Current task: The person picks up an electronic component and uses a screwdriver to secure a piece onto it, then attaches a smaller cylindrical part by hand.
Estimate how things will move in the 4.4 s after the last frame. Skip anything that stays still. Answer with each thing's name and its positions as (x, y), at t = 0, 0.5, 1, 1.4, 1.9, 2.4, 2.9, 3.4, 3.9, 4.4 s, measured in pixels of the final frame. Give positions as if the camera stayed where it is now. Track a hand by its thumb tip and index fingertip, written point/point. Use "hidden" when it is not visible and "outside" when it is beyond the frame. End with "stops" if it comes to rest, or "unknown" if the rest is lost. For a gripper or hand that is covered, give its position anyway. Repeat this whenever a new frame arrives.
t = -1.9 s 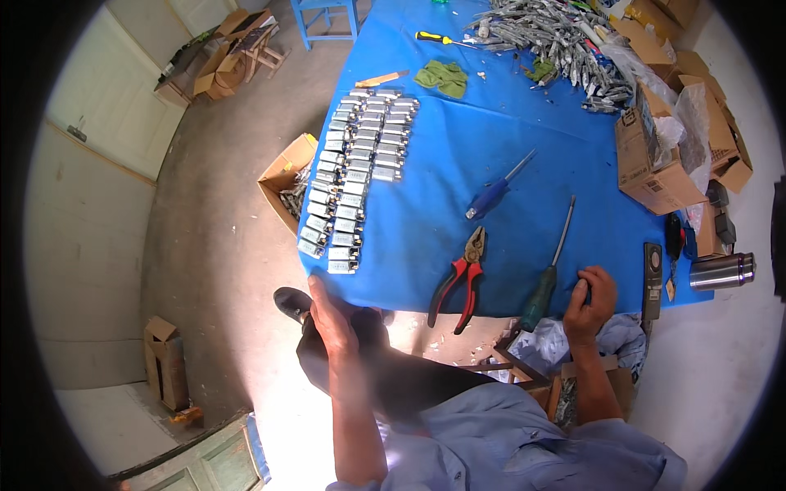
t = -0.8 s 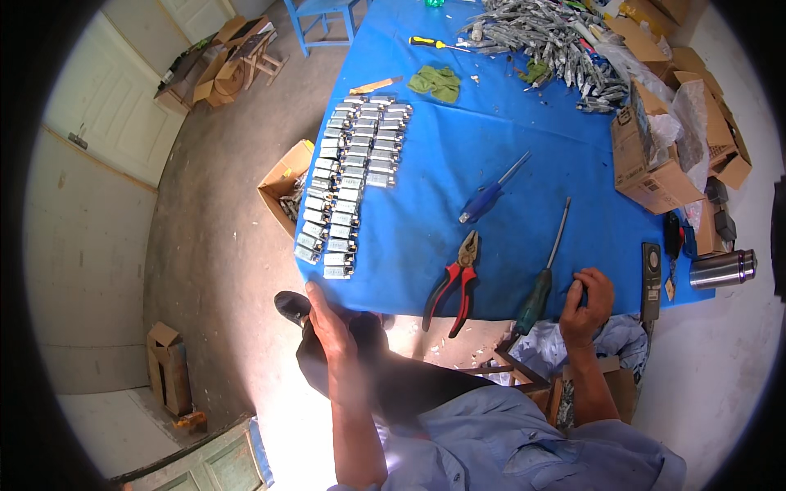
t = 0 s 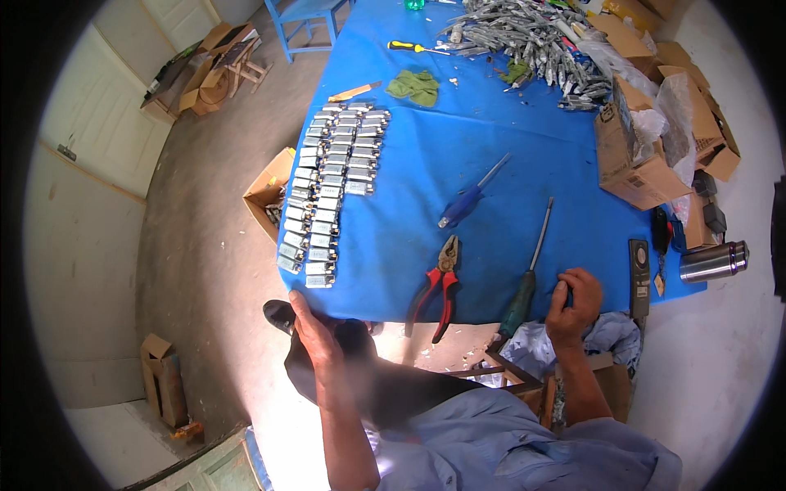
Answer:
left hand: (290, 293)/(311, 282) (287, 293)/(308, 279) (272, 285)/(292, 263) (269, 285)/(287, 261) (268, 285)/(283, 267) (262, 287)/(273, 275) (264, 285)/(272, 280) stops
right hand: (564, 284)/(564, 279) (560, 285)/(559, 279) (561, 283)/(560, 278) (558, 287)/(558, 281) (553, 289)/(555, 282) (566, 226)/(568, 214) (576, 156)/(585, 145) (601, 152)/(624, 142) (599, 144)/(618, 138) (586, 139)/(589, 132)

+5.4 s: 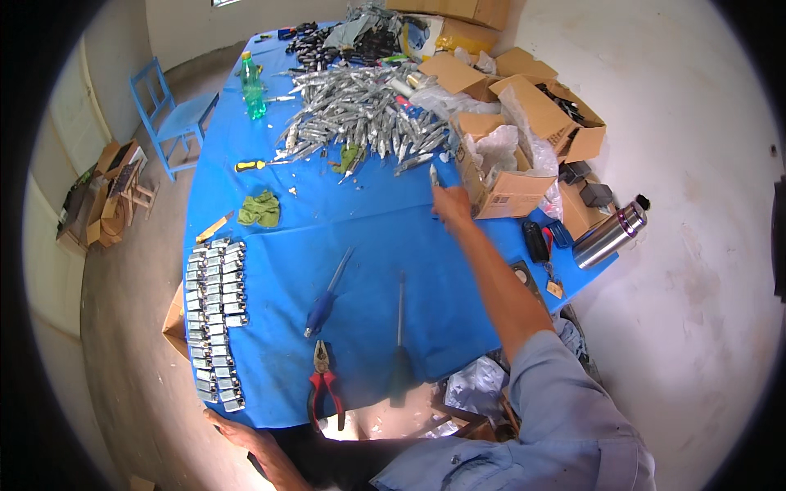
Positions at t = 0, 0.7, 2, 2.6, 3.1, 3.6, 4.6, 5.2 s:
slim gray electronic component: (435, 180) (429, 290) (426, 300) (428, 307) (424, 313) (423, 316) (388, 360) (384, 358)
green-handled screwdriver: (400, 345) (400, 345) (400, 345) (400, 345) (400, 345) (368, 396) (364, 440) (373, 441)
red and black pliers: (324, 383) (324, 383) (323, 381) (279, 377) stops
left hand: (203, 409)/(215, 405) (216, 421)/(222, 408) (339, 404)/(308, 392) (294, 396)/(269, 390) (411, 377)/(387, 361) (369, 418)/(359, 410) (369, 467)/(350, 455) (373, 464)/(360, 454)
right hand: (433, 190)/(435, 202) (453, 317)/(451, 314) (451, 326)/(451, 323) (454, 333)/(455, 329) (450, 336)/(452, 330) (447, 335)/(449, 330) (425, 364)/(421, 356) (401, 365)/(400, 351)

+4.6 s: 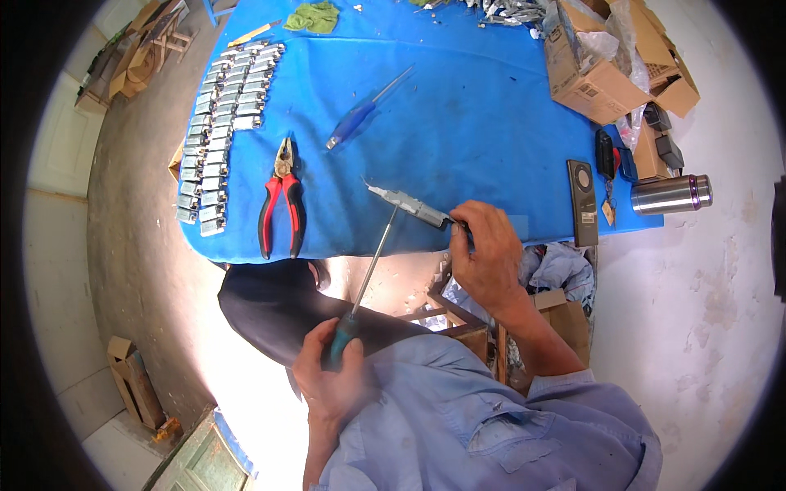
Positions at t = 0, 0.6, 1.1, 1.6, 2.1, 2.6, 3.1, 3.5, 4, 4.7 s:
slim gray electronic component: (418, 209) (414, 205) (414, 206) (414, 206) (413, 207) (421, 214) (431, 217) (450, 210) (456, 225) (448, 238)
green-handled screwdriver: (356, 304) (366, 308) (364, 304) (361, 302) (362, 299) (354, 312) (360, 313) (385, 323) (377, 319) (379, 318)
left hand: (350, 342)/(333, 321) (356, 339)/(344, 323) (353, 334)/(350, 320) (349, 333)/(348, 320) (350, 330)/(345, 316) (346, 350)/(337, 335) (352, 355)/(338, 337) (365, 360)/(357, 340) stops
right hand: (459, 229)/(459, 215) (431, 221)/(436, 202) (428, 222)/(432, 206) (428, 223)/(432, 205) (427, 224)/(432, 206) (435, 225)/(438, 209) (440, 227)/(448, 196) (465, 190)/(448, 175) (459, 206)/(435, 200) (444, 232)/(436, 221)

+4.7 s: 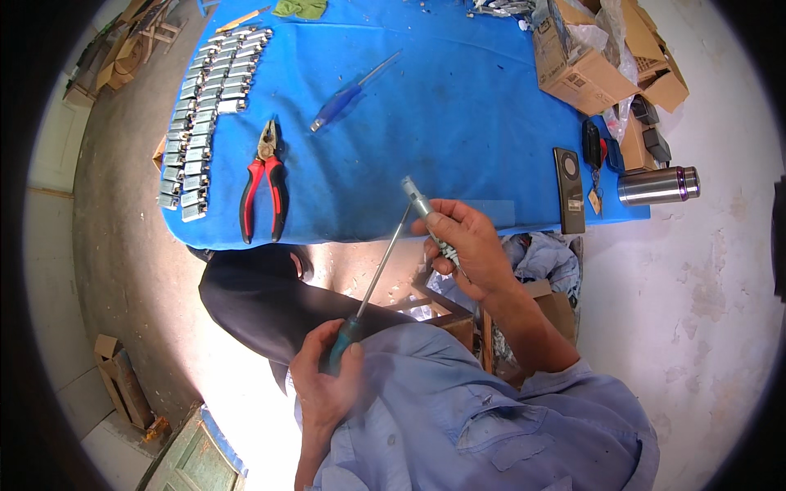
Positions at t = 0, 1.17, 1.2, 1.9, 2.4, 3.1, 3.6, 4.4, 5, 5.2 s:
slim gray electronic component: (434, 223) (418, 211) (418, 211) (412, 210) (415, 209) (412, 211) (412, 210) (411, 206) stops
green-handled screwdriver: (364, 304) (345, 296) (345, 296) (344, 292) (333, 291) (324, 283) (331, 287) (339, 287) stops
left hand: (353, 349)/(338, 325) (329, 333)/(322, 308) (330, 334)/(322, 308) (328, 327)/(319, 304) (316, 329)/(308, 300) (302, 321)/(301, 286) (313, 329)/(305, 293) (326, 330)/(316, 293) (314, 321)/(315, 290) (311, 323)/(314, 287)
right hand: (430, 217)/(421, 206) (421, 220)/(419, 221) (421, 219)/(419, 221) (420, 214)/(429, 235) (423, 214)/(439, 240) (423, 217)/(445, 232) (425, 220)/(447, 231) (420, 222)/(444, 227) stops

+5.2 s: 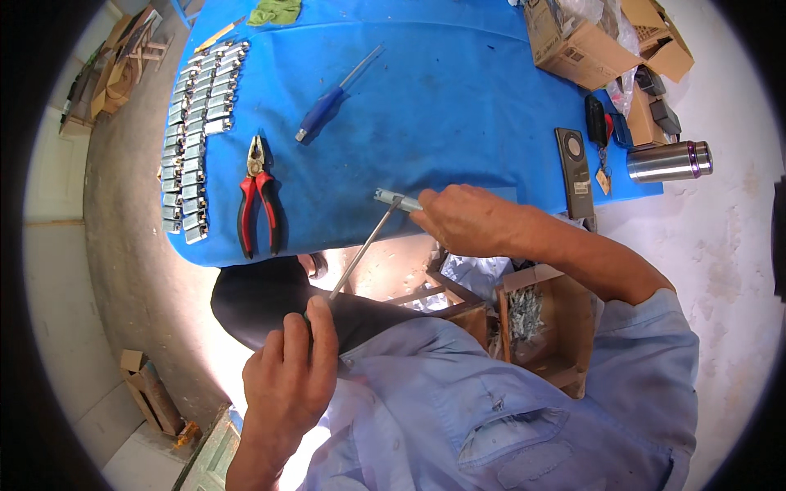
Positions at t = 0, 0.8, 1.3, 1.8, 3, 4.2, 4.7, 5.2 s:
slim gray electronic component: (405, 203) (399, 202) (390, 216) (387, 215) (391, 210) (389, 213) (392, 209) (402, 213)
green-handled screwdriver: (335, 291) (342, 270) (312, 273) (331, 253) (335, 289) (325, 236) (297, 250) (310, 287)
left hand: (314, 332)/(313, 299) (327, 317)/(321, 281) (294, 309)/(282, 284) (298, 287)/(292, 253) (304, 344)/(316, 303) (298, 266)/(295, 239) (276, 267)/(268, 249) (293, 322)/(283, 296)
right hand: (416, 222)/(441, 221) (409, 225)/(431, 220) (402, 235)/(424, 230) (399, 233)/(420, 229) (403, 232)/(422, 226) (403, 234)/(422, 224) (404, 232)/(425, 221) (403, 234)/(426, 218)

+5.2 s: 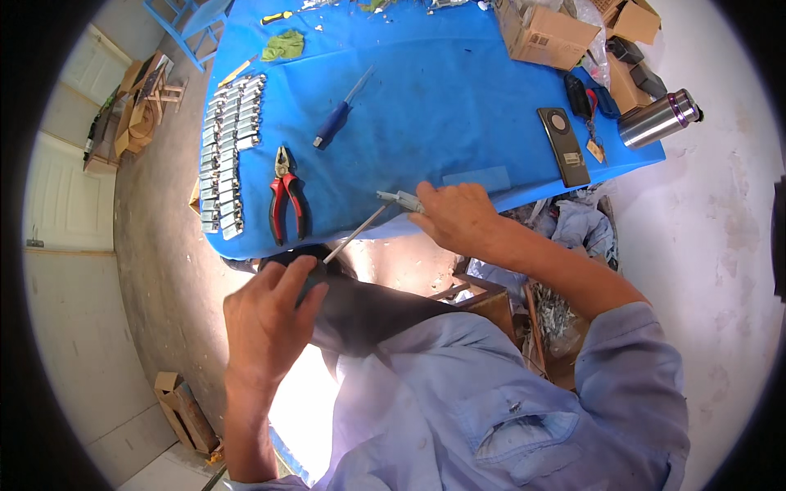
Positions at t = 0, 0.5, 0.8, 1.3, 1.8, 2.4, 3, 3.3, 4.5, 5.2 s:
slim gray electronic component: (409, 201) (416, 213) (418, 212) (421, 214) (419, 212) stops
green-handled screwdriver: (329, 258) (349, 283) (355, 289) (353, 288) (353, 286) (355, 286) (359, 289) (349, 279) (354, 283) (365, 283)
left hand: (315, 290)/(306, 265) (339, 318)/(330, 294) (343, 325)/(334, 302) (343, 323)/(335, 299) (348, 311)/(333, 287) (350, 302)/(345, 297) (350, 301)/(360, 313) (345, 296)/(336, 289) (351, 294)/(334, 311) (355, 289)/(362, 318)
right hand: (413, 220)/(431, 204) (418, 225)/(432, 220) (418, 226)/(428, 223) (419, 229)/(428, 238) (425, 212)/(419, 237) (420, 214)/(434, 244) stops

